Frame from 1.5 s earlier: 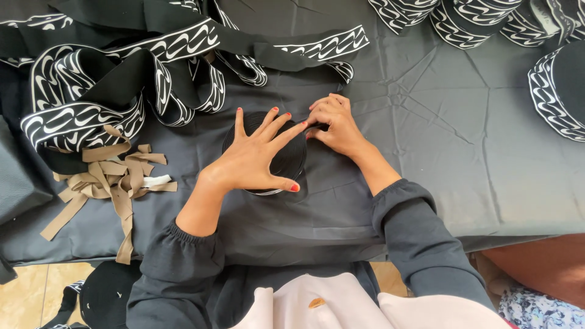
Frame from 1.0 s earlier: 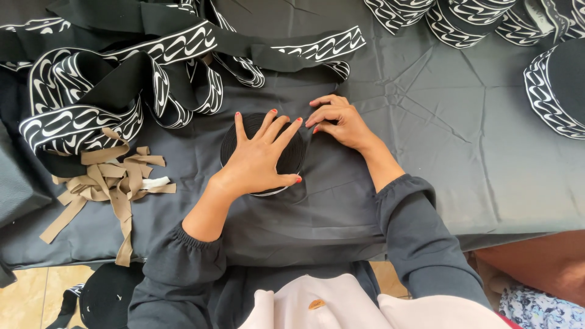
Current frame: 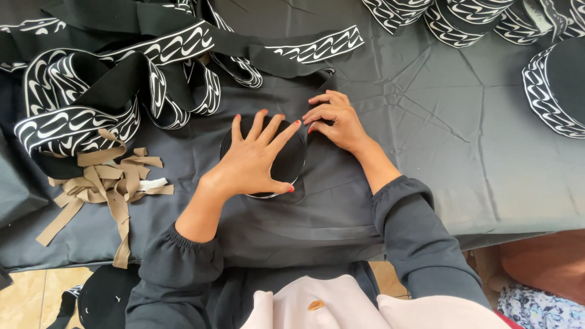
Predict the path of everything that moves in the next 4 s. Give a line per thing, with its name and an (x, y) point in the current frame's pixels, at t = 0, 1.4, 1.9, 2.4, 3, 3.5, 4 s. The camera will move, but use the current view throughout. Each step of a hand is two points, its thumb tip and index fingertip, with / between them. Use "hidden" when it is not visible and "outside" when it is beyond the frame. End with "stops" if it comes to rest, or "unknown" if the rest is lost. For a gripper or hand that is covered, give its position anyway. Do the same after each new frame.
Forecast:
left hand: (290, 191)/(297, 123) (296, 189)/(307, 131) (296, 193)/(312, 138) (296, 194)/(311, 138) (293, 192)/(308, 135) (298, 193)/(308, 135) (304, 200)/(309, 132)
right hand: (305, 127)/(305, 123) (308, 124)/(300, 113) (393, 72)/(407, 57) (454, 125)/(443, 125) (342, 157)/(338, 125) (322, 146)/(322, 141) (305, 129)/(297, 124)

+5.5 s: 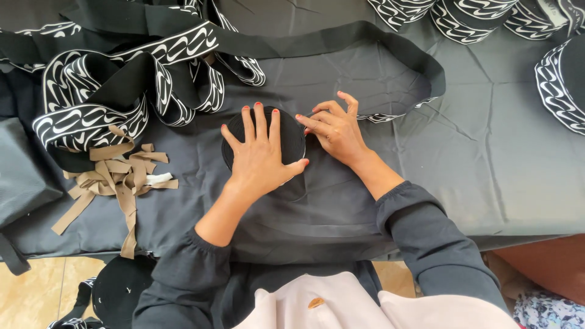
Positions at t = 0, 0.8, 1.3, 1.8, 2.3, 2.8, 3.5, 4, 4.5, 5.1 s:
roll of black elastic band: (263, 146) (264, 149) (264, 149) (267, 149) (271, 146) (271, 134) (268, 138) (267, 143) stops
left hand: (305, 163)/(274, 114) (279, 197)/(301, 130) (311, 168)/(281, 115) (309, 188)/(300, 121) (310, 165)/(293, 112) (307, 173)/(312, 114) (296, 170)/(298, 111) (287, 183)/(304, 125) (305, 187)/(313, 122) (306, 170)/(297, 106)
right hand: (306, 126)/(297, 119) (304, 126)/(305, 123) (305, 129)/(308, 125) (309, 126)/(308, 118) (310, 128)/(309, 121) (312, 128)/(316, 121) (309, 131)/(313, 126) (317, 120)/(319, 118) (316, 113)/(314, 116) (310, 125)/(309, 115)

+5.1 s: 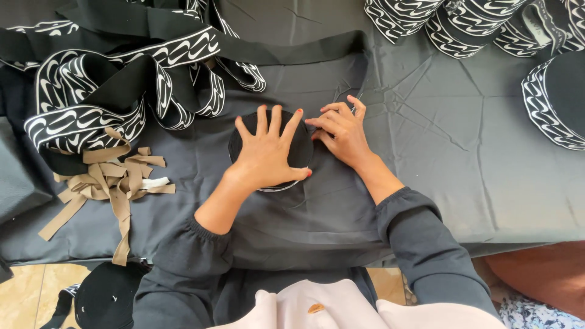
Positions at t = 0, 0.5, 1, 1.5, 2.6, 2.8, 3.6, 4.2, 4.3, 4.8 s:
left hand: (306, 176)/(298, 113) (287, 189)/(305, 124) (309, 186)/(303, 112) (304, 176)/(294, 111) (292, 186)/(300, 116) (293, 194)/(304, 114) (290, 189)/(306, 122) (300, 186)/(287, 112) (295, 185)/(289, 112) (283, 193)/(301, 123)

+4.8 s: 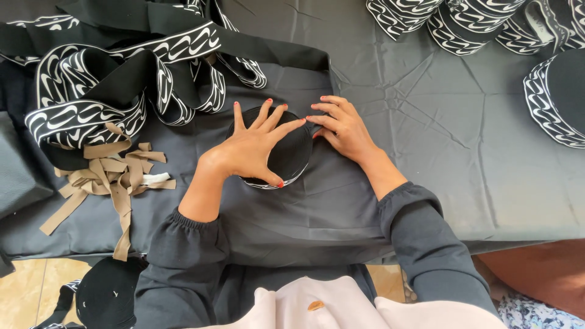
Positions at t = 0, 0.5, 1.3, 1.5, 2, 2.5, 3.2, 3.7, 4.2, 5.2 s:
left hand: (283, 190)/(301, 120) (316, 164)/(281, 119) (293, 184)/(299, 134) (295, 184)/(299, 133) (325, 153)/(309, 116) (301, 135)/(274, 102) (304, 184)/(304, 124) (325, 170)/(307, 127) (285, 176)/(305, 144) (305, 159)/(308, 139)
right hand: (311, 133)/(309, 118) (310, 133)/(310, 121) (312, 130)/(314, 127) (311, 129)/(314, 125) (312, 129)/(314, 125) (313, 129)/(314, 126) (317, 125)/(313, 122) (316, 126)/(314, 123) (317, 127)/(316, 121) (285, 62)/(287, 63)

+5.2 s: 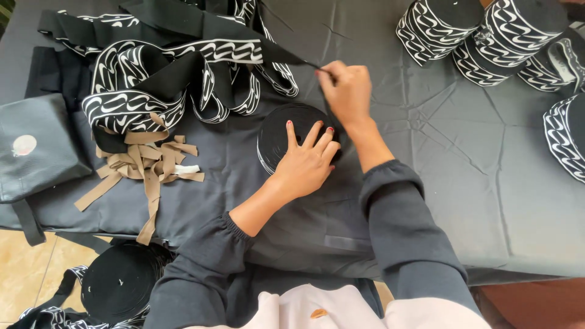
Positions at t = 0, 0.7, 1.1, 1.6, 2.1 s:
loose tangle of black and white patterned elastic band: (178, 66) (214, 68) (214, 64) (213, 67) (221, 65)
left hand: (330, 167)/(335, 148) (332, 165)/(339, 142) (332, 165)/(332, 140) (280, 106)/(288, 89) (244, 113)/(269, 86)
right hand: (322, 75)/(324, 75) (356, 96)/(375, 62) (301, 77)/(313, 66) (309, 43)/(315, 57) (313, 89)/(321, 93)

